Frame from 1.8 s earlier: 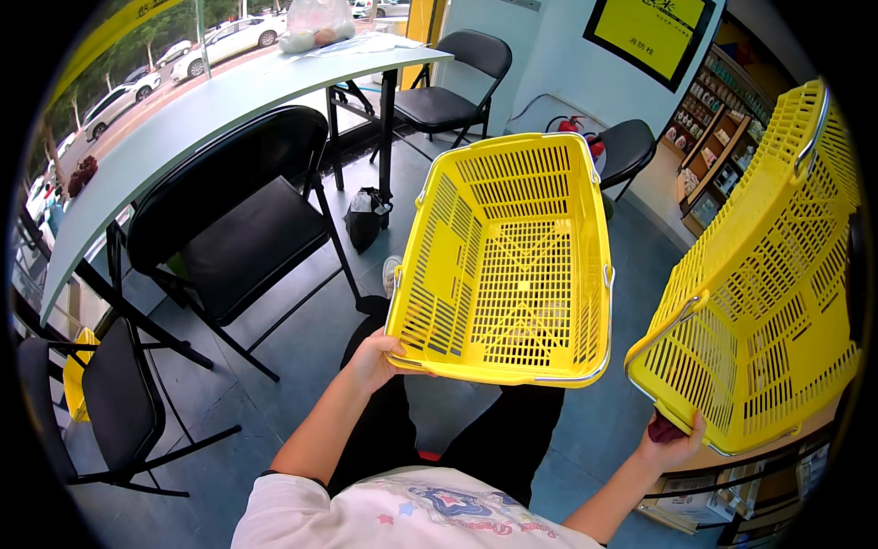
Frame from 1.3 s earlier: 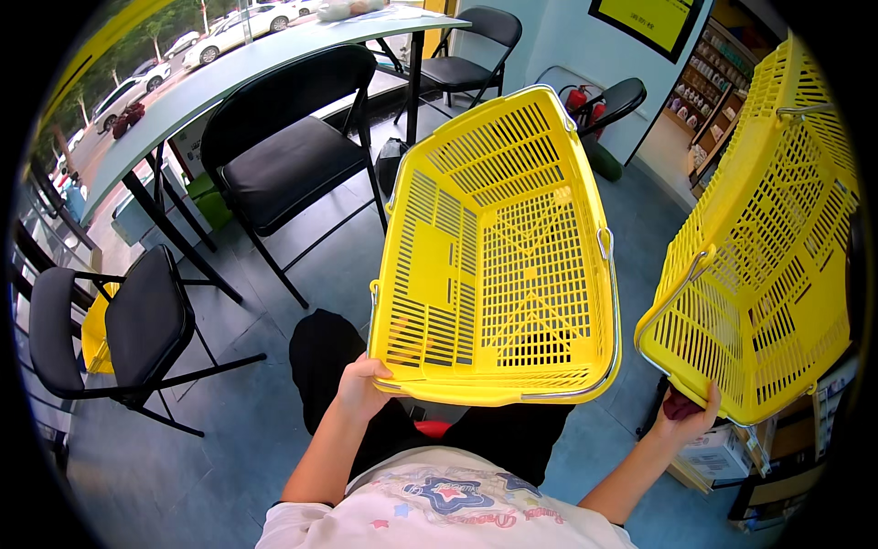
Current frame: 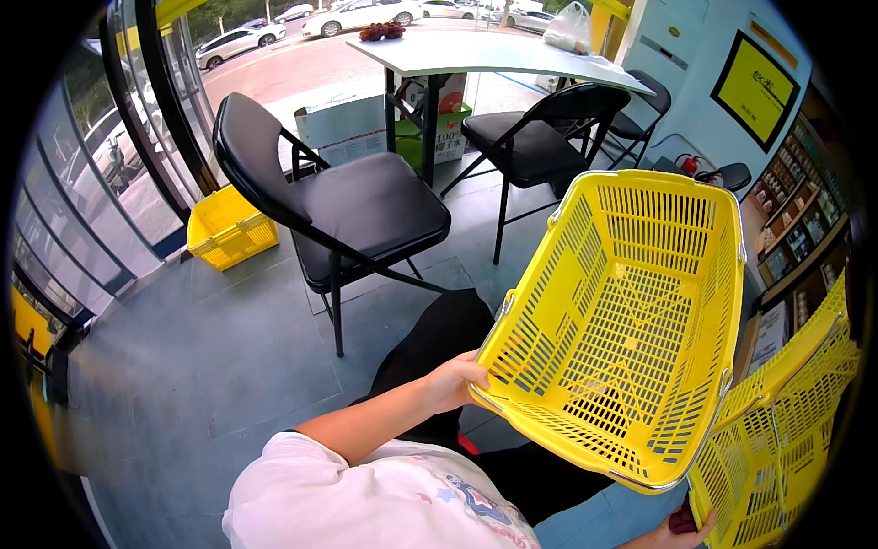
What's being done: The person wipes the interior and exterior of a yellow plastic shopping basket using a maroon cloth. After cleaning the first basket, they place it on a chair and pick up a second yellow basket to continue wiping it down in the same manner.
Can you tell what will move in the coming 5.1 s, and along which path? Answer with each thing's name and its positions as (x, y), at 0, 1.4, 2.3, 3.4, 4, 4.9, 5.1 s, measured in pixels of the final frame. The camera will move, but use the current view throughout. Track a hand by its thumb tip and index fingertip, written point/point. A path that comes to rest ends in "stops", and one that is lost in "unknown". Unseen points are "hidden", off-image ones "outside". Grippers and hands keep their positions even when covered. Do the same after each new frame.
yellow plastic shopping basket: (620, 327) (212, 341) (160, 244) (166, 241) (166, 240) (180, 247) (178, 246)
yellow plastic shopping basket: (775, 432) (723, 459) (421, 78) (458, 167) (502, 209) (443, 198) (443, 198)
maroon cloth: (683, 520) outside (455, 239) (510, 253) (567, 311) (463, 254) (424, 278)
left hand: (486, 384)/(514, 361) (156, 407)/(177, 383) (131, 348)/(140, 330) (130, 336)/(140, 323) (128, 330)/(138, 317) (136, 330)/(146, 319) (135, 333)/(149, 315)
right hand: (726, 511)/(712, 513) outside (443, 183)/(447, 171) (493, 217)/(494, 213) (551, 275)/(551, 264) (475, 214)/(460, 230) (424, 263)/(429, 255)

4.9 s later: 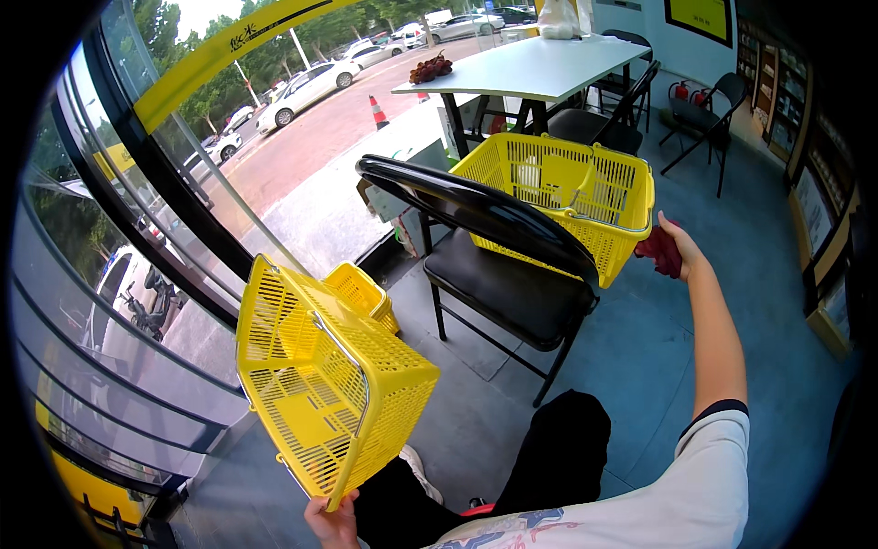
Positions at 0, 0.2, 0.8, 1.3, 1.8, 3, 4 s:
yellow plastic shopping basket: (329, 377) (336, 377) (296, 401) (284, 409) (317, 411) (288, 470) (276, 460)
maroon cloth: (660, 250) (650, 283) (614, 302) (627, 343) (571, 435) (330, 399) (422, 392)
left hand: (321, 496)/(323, 476) (327, 501)/(331, 471) (311, 532)/(315, 505) (301, 538)/(301, 507) (312, 530)/(303, 501) outside/(190, 525) (228, 537)/(229, 534)
right hand: (659, 213)/(644, 232) (649, 270)/(640, 263) (593, 287)/(596, 276) (628, 324)/(620, 313) (584, 417)/(570, 414) (324, 401)/(319, 380) (428, 380)/(406, 359)

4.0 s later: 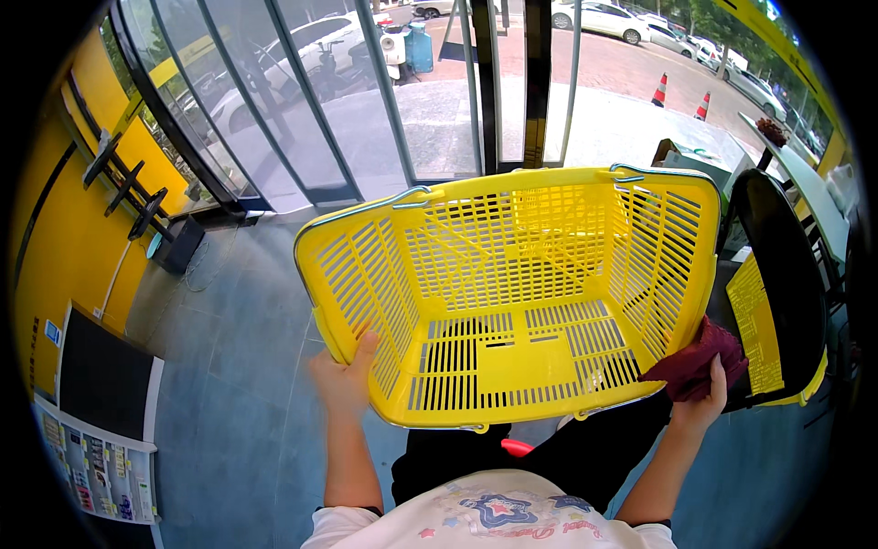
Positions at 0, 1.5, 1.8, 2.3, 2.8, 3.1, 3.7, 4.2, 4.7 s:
yellow plastic shopping basket: (510, 295) (535, 368) (538, 373) (549, 378) (540, 382) stops
maroon cloth: (700, 362) (572, 370) (530, 405) (515, 430) (515, 436) (505, 438) (558, 389) (521, 324) (514, 313)
left hand: (369, 330)/(365, 324) (449, 357)/(441, 353) (450, 351)/(440, 344) (474, 376)/(444, 343) (503, 446)/(504, 414) (470, 382)/(486, 327) (509, 253)/(524, 264) (519, 252)/(535, 261) (520, 258)/(534, 264)
right hand: (717, 361)/(710, 332) (604, 351)/(585, 341) (559, 392)/(534, 381) (537, 436)/(508, 414) (526, 442)/(499, 420) (530, 441)/(503, 420) (570, 378)/(557, 365) (525, 310)/(522, 304) (512, 299)/(511, 290)

